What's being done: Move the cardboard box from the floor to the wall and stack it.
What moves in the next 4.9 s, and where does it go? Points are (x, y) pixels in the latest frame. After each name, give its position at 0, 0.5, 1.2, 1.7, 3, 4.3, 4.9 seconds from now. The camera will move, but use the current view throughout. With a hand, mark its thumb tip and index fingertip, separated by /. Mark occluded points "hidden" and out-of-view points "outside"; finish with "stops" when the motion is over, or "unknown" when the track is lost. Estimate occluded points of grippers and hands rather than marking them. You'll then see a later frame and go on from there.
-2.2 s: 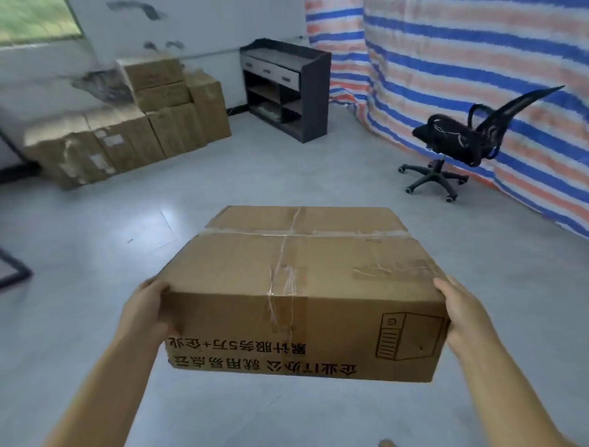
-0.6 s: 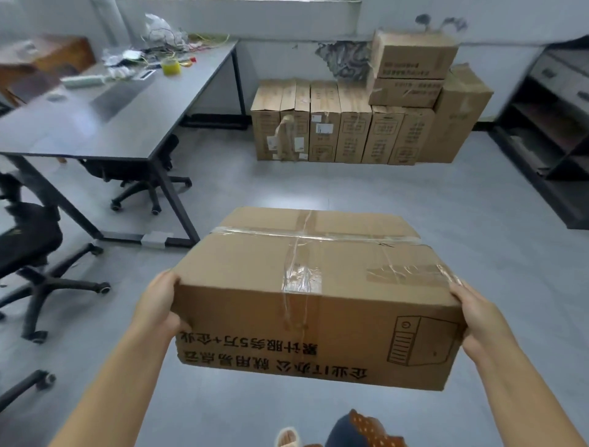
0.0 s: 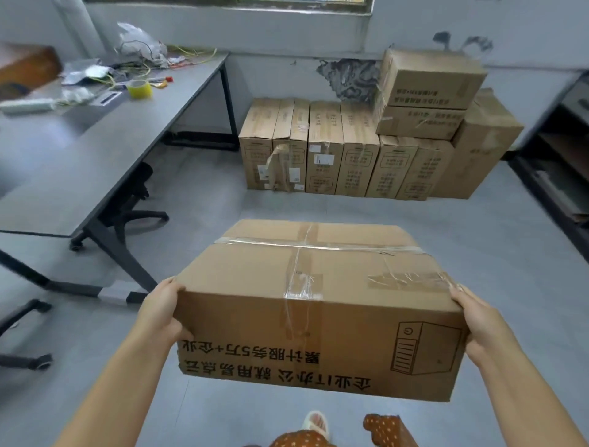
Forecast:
taped cardboard box with black print and computer drawing: (318, 302) (314, 172) (344, 89) (346, 67) (345, 82) (346, 32) hidden
left hand: (180, 288)/(182, 278) (224, 173)/(225, 171) (279, 96)/(281, 94) (291, 81)/(290, 81) (308, 103)/(303, 104) (354, 40)/(360, 46) (372, 90)/(376, 89)
right hand: (449, 288)/(437, 280) (403, 174)/(399, 173) (402, 98)/(400, 97) (394, 73)/(391, 67) (379, 106)/(386, 110) (380, 74)/(389, 74) (329, 120)/(340, 124)

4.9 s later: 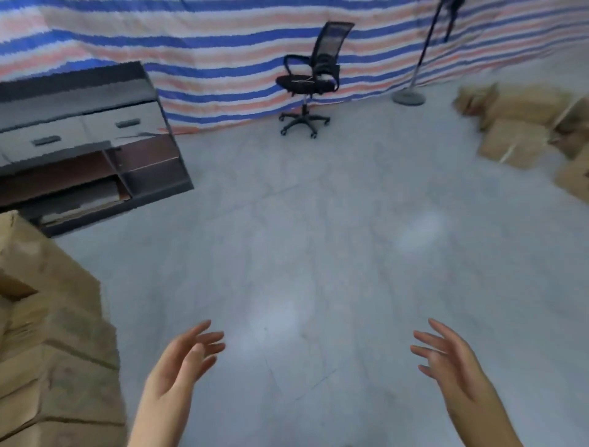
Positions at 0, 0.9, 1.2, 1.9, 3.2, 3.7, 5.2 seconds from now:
flat cardboard box with white tape strips: (514, 143) (514, 143) (514, 143) (514, 143) (514, 143) (514, 143) (532, 150)
left hand: (195, 347)/(213, 328) (481, 180)/(497, 175) (506, 147)/(522, 144) (537, 104)/(549, 102) (537, 44)/(544, 43) (537, 33)/(543, 33) (530, 125)/(531, 124)
right hand: (432, 356)/(425, 326) outside outside outside outside outside (524, 147)/(522, 152)

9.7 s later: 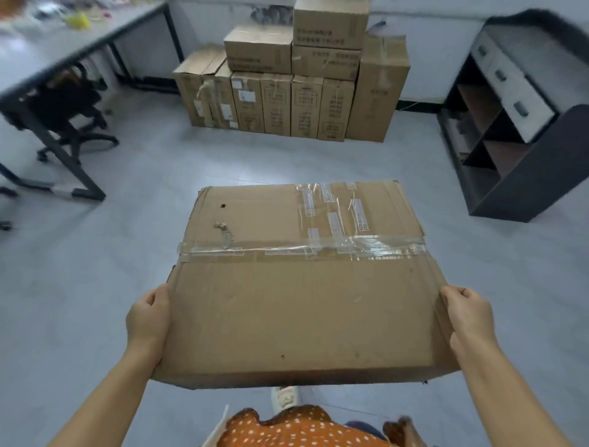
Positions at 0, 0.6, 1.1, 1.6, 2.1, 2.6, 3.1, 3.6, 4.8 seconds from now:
flat cardboard box with white tape strips: (306, 283) (255, 137) (239, 75) (204, 24) outside outside outside outside outside
left hand: (163, 289)/(169, 310) (158, 166)/(165, 184) (163, 109)/(170, 121) (145, 45)/(148, 55) (173, 10)/(175, 21) outside outside outside/(224, 0) outside
right hand: (442, 289)/(439, 290) (351, 154)/(350, 154) (315, 92)/(314, 93) (274, 54)/(273, 55) (277, 20)/(276, 20) outside outside/(289, 1) (290, 2)/(296, 4) (276, 8)/(284, 8)

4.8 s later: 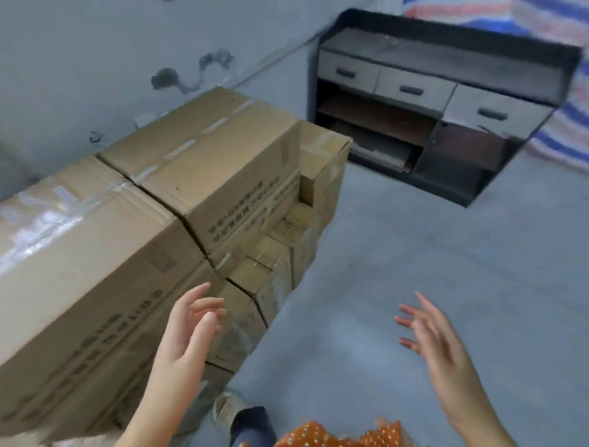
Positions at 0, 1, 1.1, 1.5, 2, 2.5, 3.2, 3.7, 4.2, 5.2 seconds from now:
left hand: (214, 313)/(217, 283) outside outside outside unknown
right hand: (418, 323)/(412, 294) outside outside outside unknown

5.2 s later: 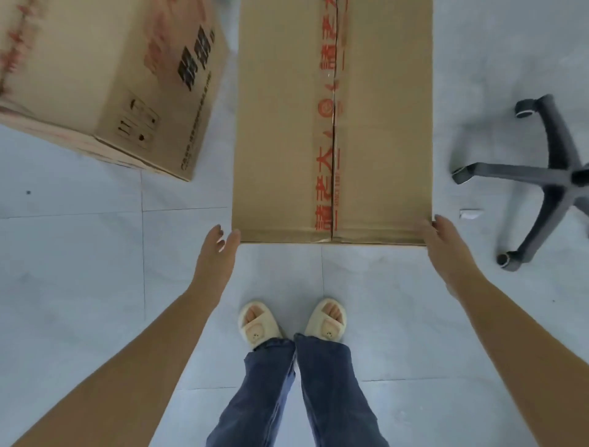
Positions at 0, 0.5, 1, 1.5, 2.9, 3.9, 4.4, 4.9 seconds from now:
large cardboard box with red tape and white QR label: (333, 124) (325, 145) (313, 250) (309, 268) outside hidden hidden hidden
left hand: (234, 228)/(223, 223) (219, 226)/(226, 220) (172, 175)/(180, 206) (127, 253)/(141, 260) unknown
right hand: (421, 218)/(426, 215) (431, 234)/(421, 234) (459, 206)/(447, 233) (446, 277)/(439, 278) unknown

